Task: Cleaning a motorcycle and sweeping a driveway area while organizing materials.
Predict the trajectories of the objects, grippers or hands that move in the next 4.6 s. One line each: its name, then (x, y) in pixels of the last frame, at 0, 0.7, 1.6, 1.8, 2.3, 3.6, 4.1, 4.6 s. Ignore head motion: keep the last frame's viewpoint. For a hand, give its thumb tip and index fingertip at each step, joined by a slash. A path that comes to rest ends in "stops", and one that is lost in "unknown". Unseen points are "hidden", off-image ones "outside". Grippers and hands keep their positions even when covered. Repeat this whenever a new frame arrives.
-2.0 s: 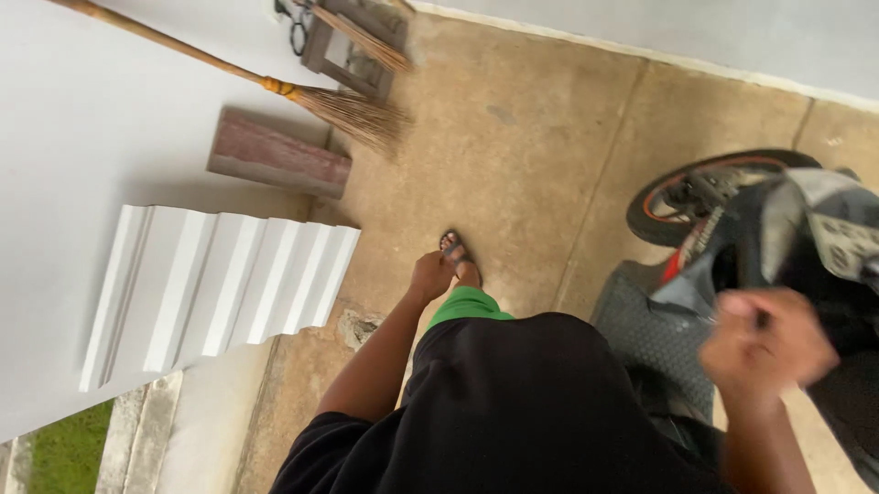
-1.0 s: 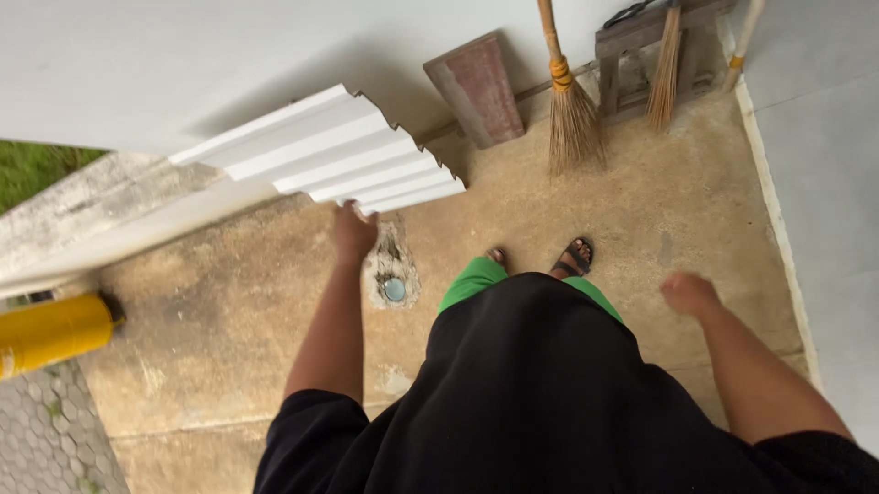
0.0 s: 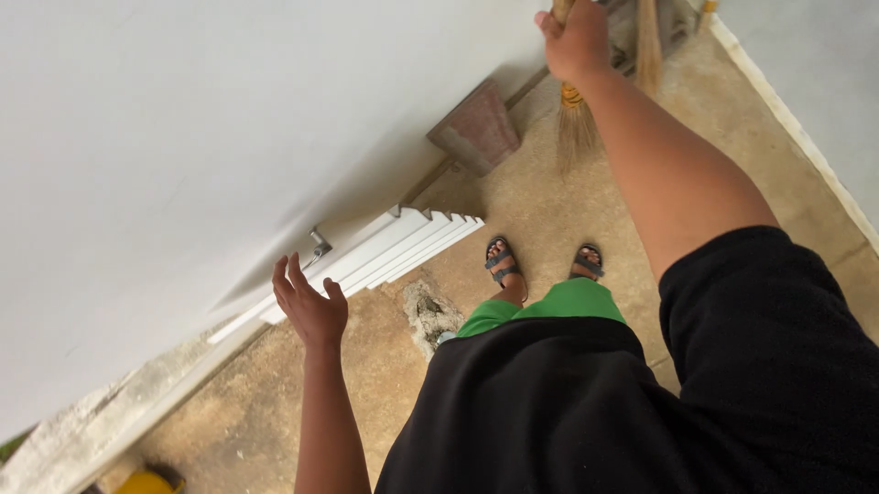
long-handled stick broom with yellow binding: (569, 80) outside outside outside outside outside outside outside
left hand: (325, 282)/(297, 256) (535, 188)/(537, 152) (691, 92)/(673, 80) (732, 57)/(708, 50) outside/(864, 82) (836, 148)/(804, 158) (845, 132)/(809, 138) (817, 155)/(784, 158)
right hand: (543, 11)/(560, 24) outside outside outside outside outside outside outside

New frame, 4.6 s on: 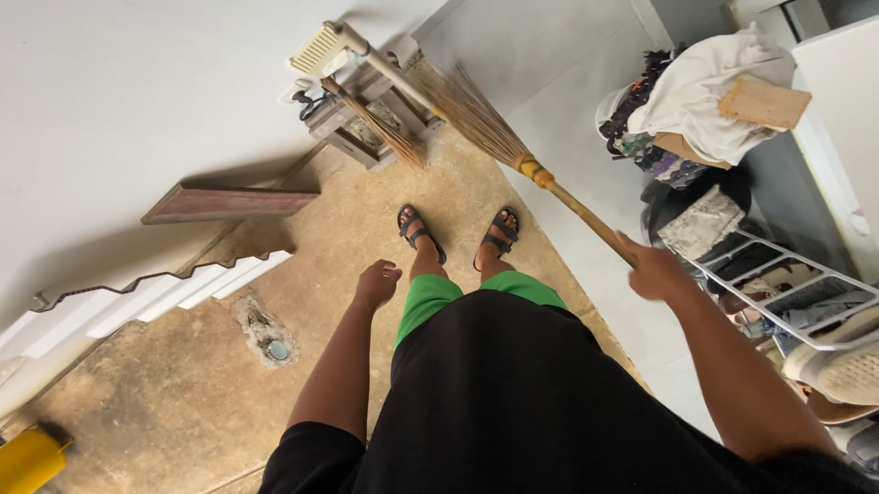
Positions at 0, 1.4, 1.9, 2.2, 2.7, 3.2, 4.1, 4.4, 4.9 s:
long-handled stick broom with yellow binding: (560, 193) (472, 194) (484, 263) (521, 260) (480, 157) (553, 186) (538, 148) (473, 205) (514, 225)
pale bamboo pole with black cord: (391, 74) (391, 74) (391, 74) (391, 74) (391, 74) (391, 74) (380, 214) (363, 220) (356, 224)
left hand: (403, 270)/(396, 265) (275, 277)/(273, 284) (286, 231)/(287, 225) (313, 260)/(311, 255) (301, 228)/(270, 210) (321, 228)/(316, 201) (338, 245)/(330, 238) (325, 245)/(319, 243) (316, 256)/(304, 246)
right hand: (636, 272)/(622, 235) (488, 285)/(505, 248) (497, 352)/(512, 314) (516, 371)/(538, 332) (481, 244)/(493, 211) (552, 278)/(570, 249) (542, 242)/(555, 202) (509, 294)/(506, 247) (498, 311)/(516, 270)

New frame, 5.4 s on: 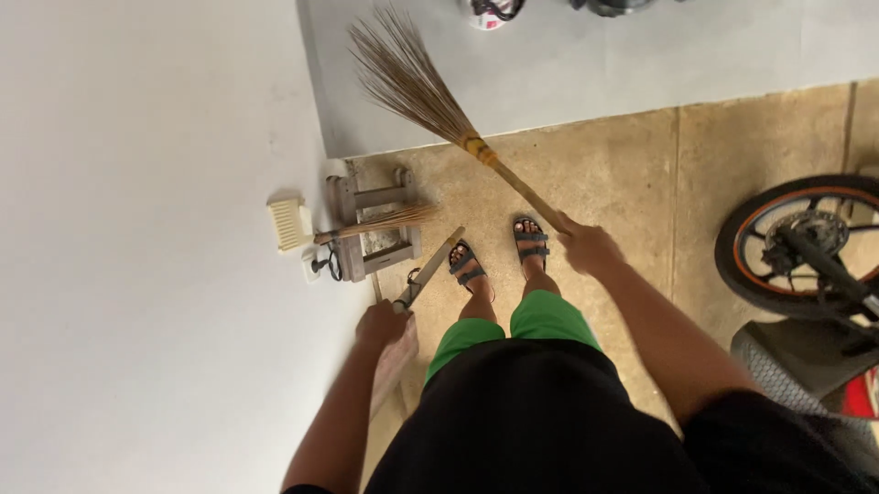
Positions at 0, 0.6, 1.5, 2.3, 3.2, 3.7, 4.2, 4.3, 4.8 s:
long-handled stick broom with yellow binding: (503, 170) (740, 282) outside outside outside outside outside outside outside
pale bamboo pole with black cord: (429, 270) (451, 243) (648, 215) outside outside outside outside outside outside
left hand: (412, 314)/(395, 315) (408, 271)/(400, 274) (589, 228)/(559, 224) (870, 51)/(821, 46) outside outside outside outside outside
right hand: (562, 238)/(558, 212) (715, 372)/(729, 349) outside outside outside outside outside outside outside

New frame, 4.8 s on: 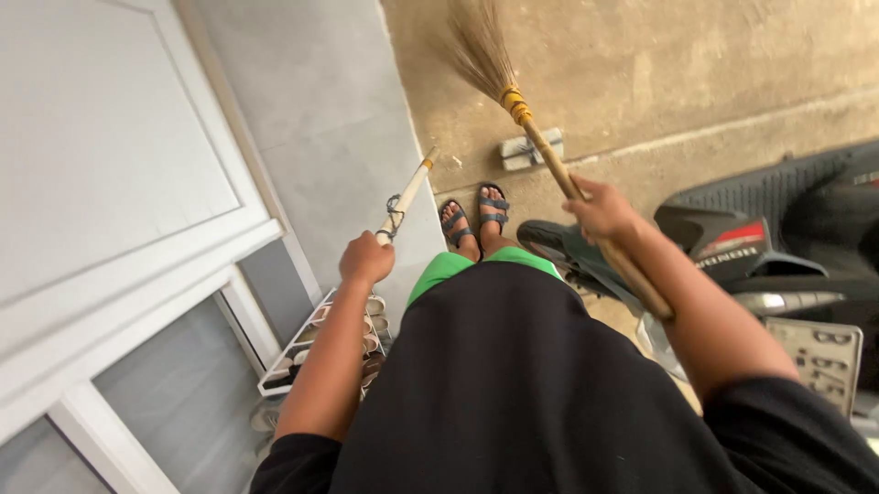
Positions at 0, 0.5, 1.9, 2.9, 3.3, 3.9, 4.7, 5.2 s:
long-handled stick broom with yellow binding: (536, 134) (664, 137) outside outside outside outside outside outside
pale bamboo pole with black cord: (407, 198) (427, 185) (338, 22) outside outside outside outside outside
left hand: (386, 248)/(373, 248) (405, 231)/(390, 233) (313, 85)/(303, 94) outside outside outside outside outside
right hand: (572, 203)/(577, 178) (672, 224)/(670, 200) (592, 38)/(604, 16) outside outside/(789, 0) outside outside outside

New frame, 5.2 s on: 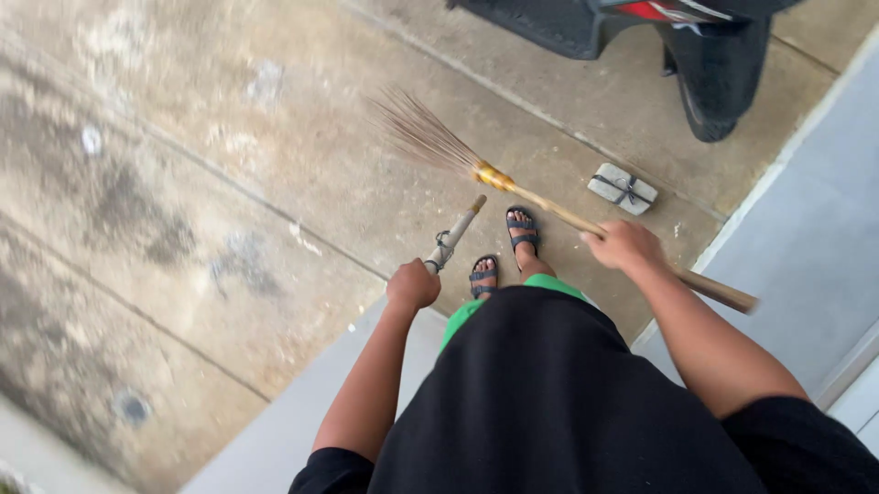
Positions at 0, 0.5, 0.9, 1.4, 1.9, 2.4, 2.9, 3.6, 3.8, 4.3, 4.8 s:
long-handled stick broom with yellow binding: (523, 193) (702, 313) (842, 364) outside outside outside outside outside outside outside outside
pale bamboo pole with black cord: (455, 235) (554, 245) (755, 248) outside outside outside outside outside outside outside outside
left hand: (435, 279)/(421, 277) (522, 267)/(508, 258) (741, 257)/(714, 243) outside/(857, 204) outside outside outside outside outside outside outside
right hand: (594, 236)/(597, 244) (767, 418)/(757, 439) outside outside outside outside outside outside outside outside outside

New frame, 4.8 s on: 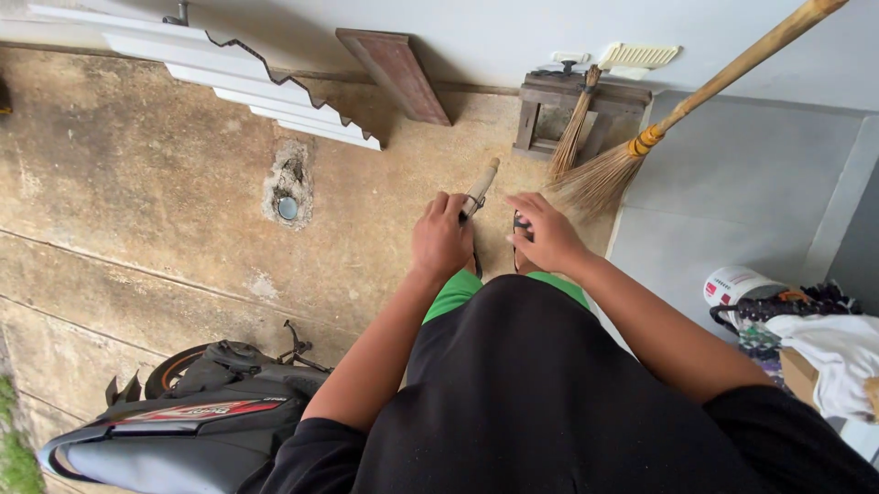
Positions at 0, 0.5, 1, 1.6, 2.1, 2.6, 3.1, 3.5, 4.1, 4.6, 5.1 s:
pale bamboo pole with black cord: (478, 192) (444, 172) (368, 130) (342, 97) (363, 67) (362, 109) (367, 132) (404, 129) (449, 82) (425, 70) (410, 72)
left hand: (467, 225)/(465, 201) (442, 184)/(434, 153) (366, 113)/(359, 87) (346, 86)/(341, 30) (357, 72)/(381, 73) (364, 113)/(382, 117) (370, 136)/(388, 136) (404, 142)/(412, 112) (380, 229)/(380, 231) (410, 216)/(413, 218) (365, 97)/(367, 63)
right hand: (513, 242)/(503, 200) (451, 184)/(450, 161) (369, 123)/(370, 89) (357, 76)/(354, 66) (350, 52)/(359, 42) (352, 89)/(360, 86) (363, 114)/(378, 104) (412, 116)/(424, 86) (453, 70)/(455, 58) (429, 51)/(434, 39) (419, 52)/(423, 42)

